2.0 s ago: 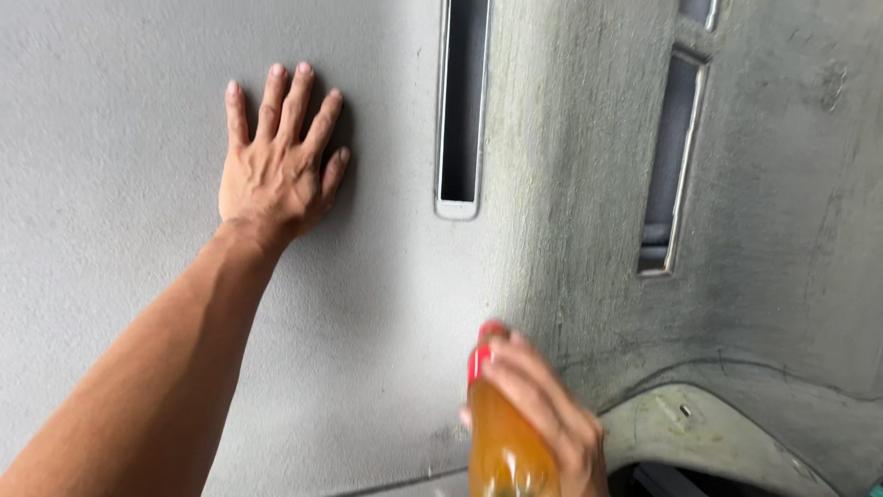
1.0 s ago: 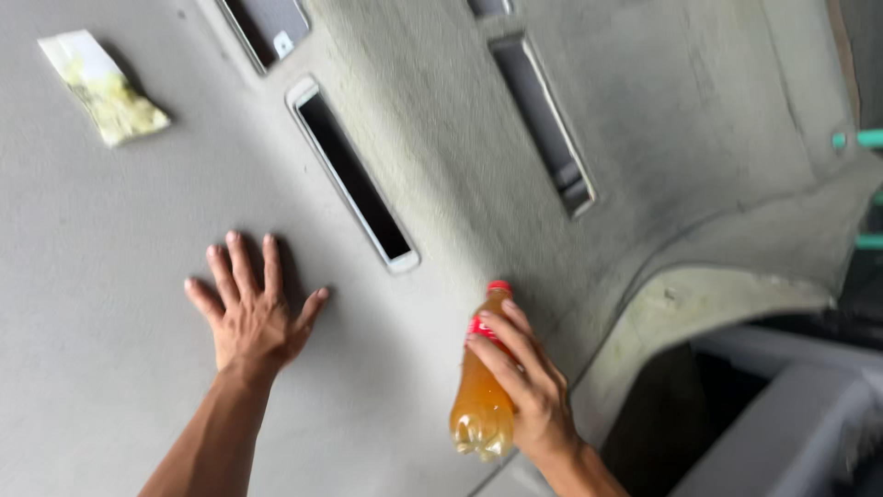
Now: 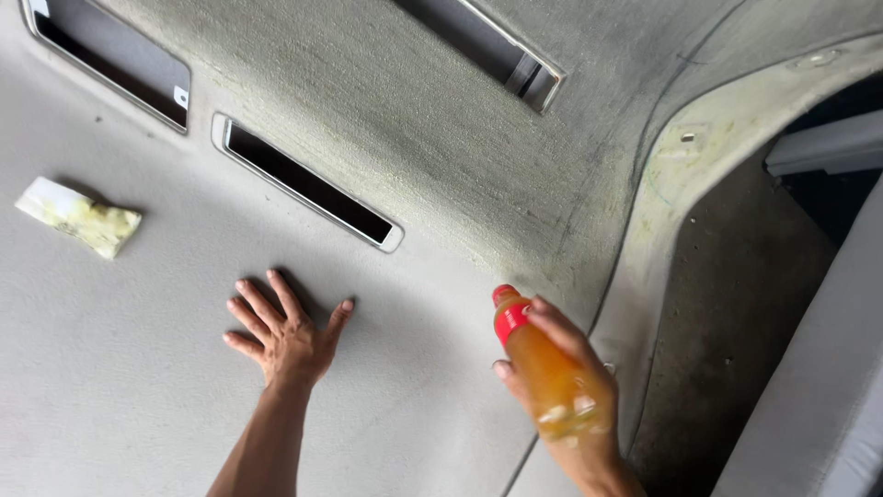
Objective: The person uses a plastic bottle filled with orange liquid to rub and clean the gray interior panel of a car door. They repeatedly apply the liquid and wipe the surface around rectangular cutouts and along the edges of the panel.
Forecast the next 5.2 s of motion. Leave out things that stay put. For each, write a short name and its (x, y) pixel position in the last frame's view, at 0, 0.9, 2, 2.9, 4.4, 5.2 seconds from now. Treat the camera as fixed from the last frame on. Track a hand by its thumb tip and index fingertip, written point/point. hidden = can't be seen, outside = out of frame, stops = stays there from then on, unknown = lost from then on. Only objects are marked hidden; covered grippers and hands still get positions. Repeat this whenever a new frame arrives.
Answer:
plastic bottle of orange liquid with red cap: (542, 367) (549, 379) (564, 187) (644, 125) (558, 195) (617, 253)
left hand: (351, 304)/(273, 271) (285, 217)/(266, 221) (301, 210)/(266, 167) (297, 214)/(262, 171) (302, 210)/(264, 167) (301, 208)/(265, 164)
right hand: (500, 367)/(530, 315) (514, 344)/(532, 343) (532, 211)/(550, 220) (601, 128)/(634, 122) (525, 229)/(551, 220) (567, 270)/(591, 266)

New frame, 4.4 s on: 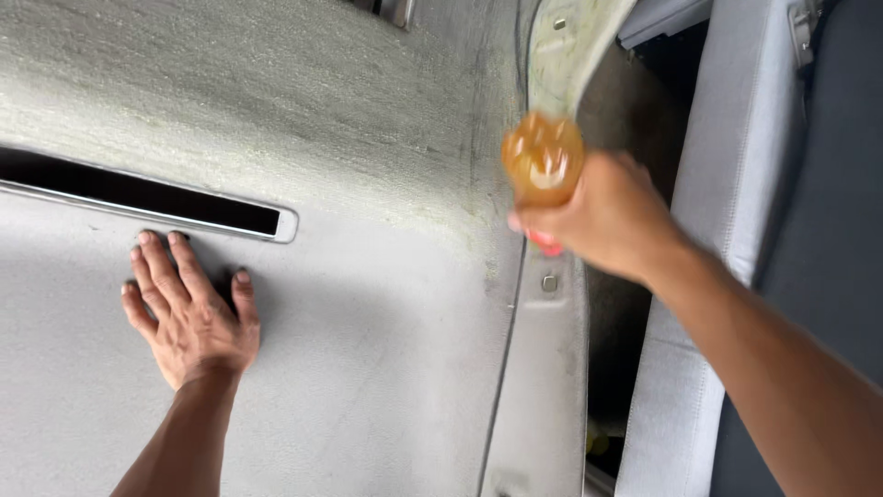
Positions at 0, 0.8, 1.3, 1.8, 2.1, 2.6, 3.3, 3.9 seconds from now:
plastic bottle of orange liquid with red cap: (542, 177) (628, 229) (663, 314) (502, 270) (490, 383) (505, 421) (468, 308) (549, 194)
left hand: (241, 278)/(169, 242) (239, 276)/(168, 239) (247, 280)/(173, 242) (244, 280)/(172, 240) (236, 277)/(165, 239) (237, 272)/(171, 235) (243, 274)/(173, 238) (236, 252)/(167, 213)
right hand: (518, 229)/(539, 204) (578, 264)/(600, 247) (602, 330)/(627, 289) (488, 296)/(499, 233) (478, 401)/(478, 343) (481, 404)/(489, 375) (566, 303)/(471, 259) (493, 220)/(526, 200)

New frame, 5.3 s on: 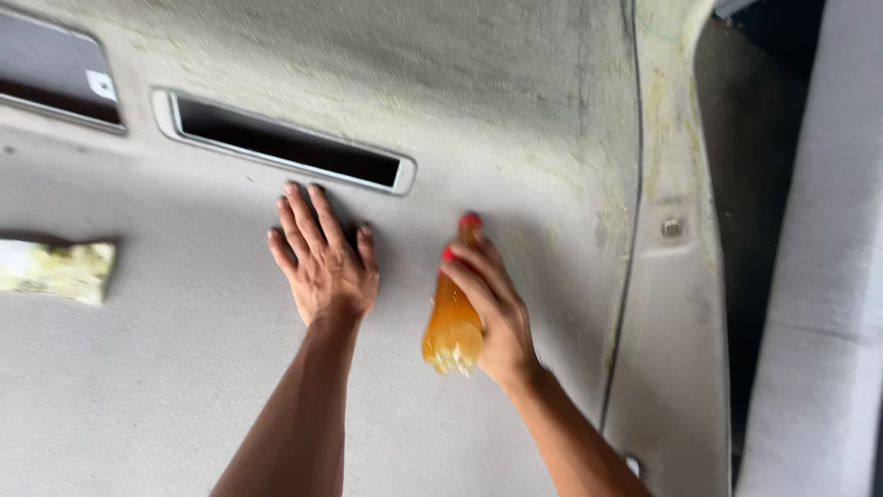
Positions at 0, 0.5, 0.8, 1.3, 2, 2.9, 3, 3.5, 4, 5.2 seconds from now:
plastic bottle of orange liquid with red cap: (457, 301) (550, 288) (449, 254) (548, 253) (482, 248) (540, 232) (488, 223) (500, 233) (540, 211) (469, 186)
left hand: (359, 226)/(306, 187) (353, 228)/(290, 196) (352, 240)/(296, 165) (288, 238)/(246, 170) (292, 242)/(254, 172) (277, 239)/(241, 171) (279, 238)/(243, 170) (280, 242)/(244, 172) (257, 233)/(221, 165) (268, 223)/(230, 152)
right hand: (436, 309)/(444, 262) (507, 267)/(564, 258) (418, 233)/(467, 215) (530, 241)/(567, 227) (468, 234)/(496, 210) (517, 203)/(536, 189) (472, 209)/(507, 191) (503, 239)/(520, 216) (510, 195)/(563, 189) (450, 150)/(477, 142)

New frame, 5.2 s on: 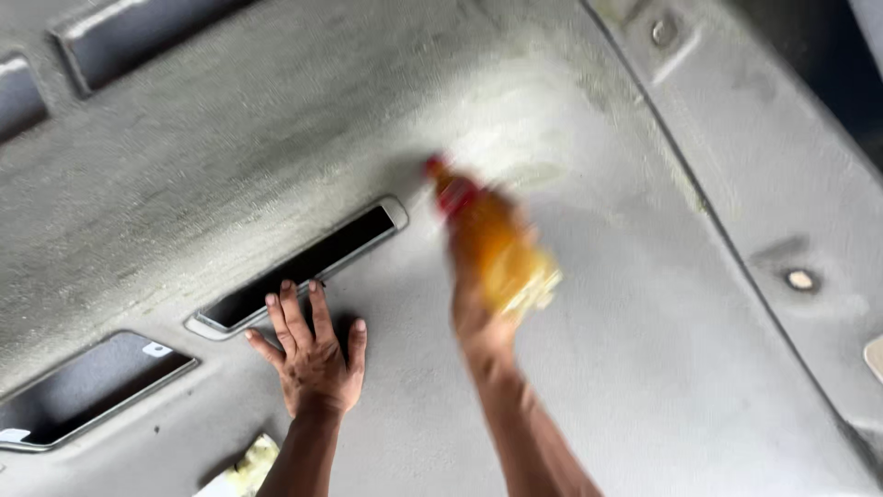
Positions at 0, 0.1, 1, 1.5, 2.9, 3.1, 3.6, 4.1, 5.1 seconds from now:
plastic bottle of orange liquid with red cap: (488, 240) (455, 269) (603, 139) (549, 231) (692, 174) (731, 319) (732, 409) (769, 411) (725, 209)
left hand: (360, 323)/(309, 284) (358, 323)/(308, 284) (371, 326)/(319, 288) (382, 323)/(339, 285) (436, 279)/(414, 227) (433, 276)/(412, 222) (431, 281)/(409, 229) (429, 280)/(405, 228) (430, 264)/(396, 215)
right hand: (455, 220)/(476, 197) (456, 220)/(475, 197) (536, 143)/(568, 108) (556, 223)/(531, 196) (668, 232)/(678, 181) (706, 345)/(689, 299) (704, 415)/(689, 363) (686, 320)/(697, 296) (692, 255)/(792, 218)

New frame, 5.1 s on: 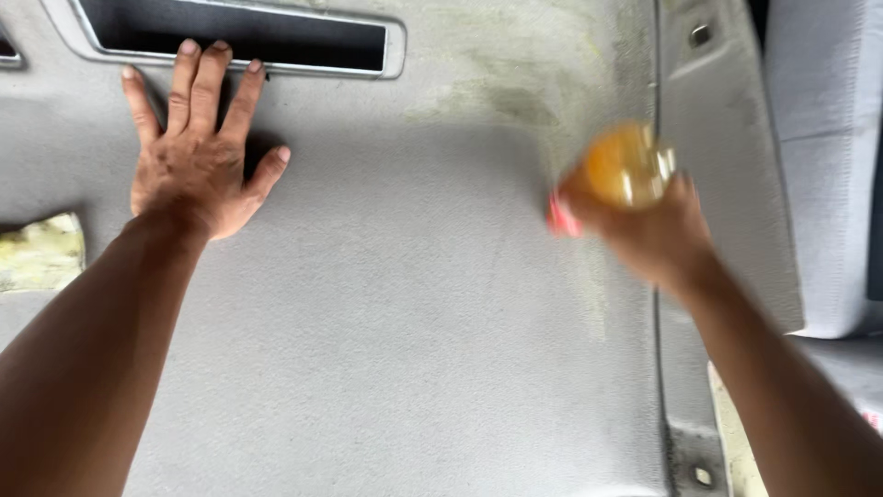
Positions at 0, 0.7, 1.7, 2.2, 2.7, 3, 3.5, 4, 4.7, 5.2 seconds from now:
plastic bottle of orange liquid with red cap: (614, 177) (614, 313) (616, 312) (585, 193) (562, 157) (633, 405) (436, 448) (416, 240) (505, 148) (558, 208)
left hand: (289, 152)/(257, 68) (274, 159)/(240, 70) (276, 148)/(232, 58) (277, 154)/(237, 68) (283, 152)/(237, 68) (265, 160)/(229, 73) (412, 457)/(410, 370) (477, 229)/(421, 213) (546, 160)/(528, 138) (583, 230)/(573, 227)
right hand: (579, 213)/(659, 203) (563, 306)/(574, 264) (539, 259)/(568, 222) (540, 205)/(562, 184) (523, 175)/(560, 153) (577, 386)/(579, 369) (469, 379)/(432, 391) (382, 469)/(405, 398) (368, 461)/(386, 401) (369, 450)/(390, 403)

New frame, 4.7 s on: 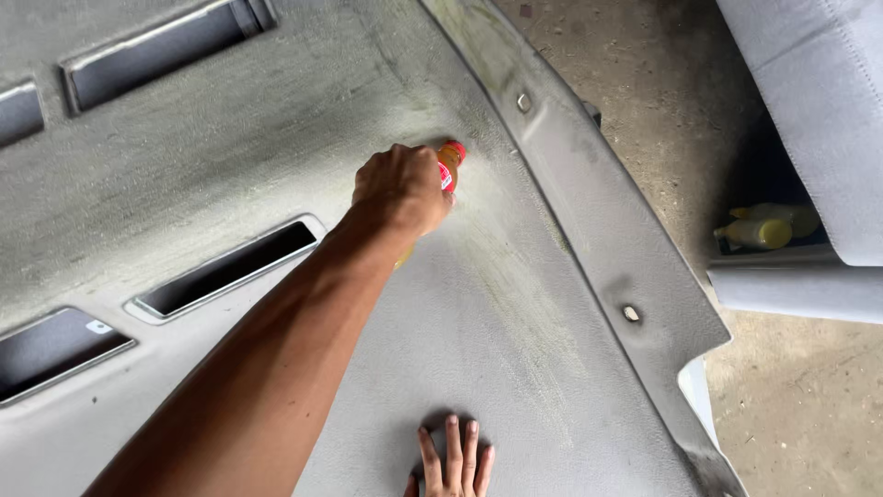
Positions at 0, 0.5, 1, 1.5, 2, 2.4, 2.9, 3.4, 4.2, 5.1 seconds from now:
plastic bottle of orange liquid with red cap: (425, 204) (483, 239) (489, 279) (519, 337) (496, 273) (503, 276) (526, 303) (536, 350) (510, 286) (451, 218)
left hand: (461, 203)/(445, 188) (510, 253)/(504, 251) (501, 280)/(497, 271) (533, 331)/(531, 318) (503, 277)/(501, 275) (512, 278)/(511, 271) (536, 314)/(531, 297) (545, 326)/(542, 292) (504, 269)/(508, 268) (464, 221)/(465, 210)
right hand: (418, 476)/(424, 423) (416, 467)/(424, 425) (420, 467)/(436, 421) (420, 465)/(437, 425) (426, 470)/(442, 428) (431, 464)/(449, 423) (432, 456)/(450, 416) (431, 453)/(450, 413) (426, 457)/(447, 409) (429, 463)/(446, 411)

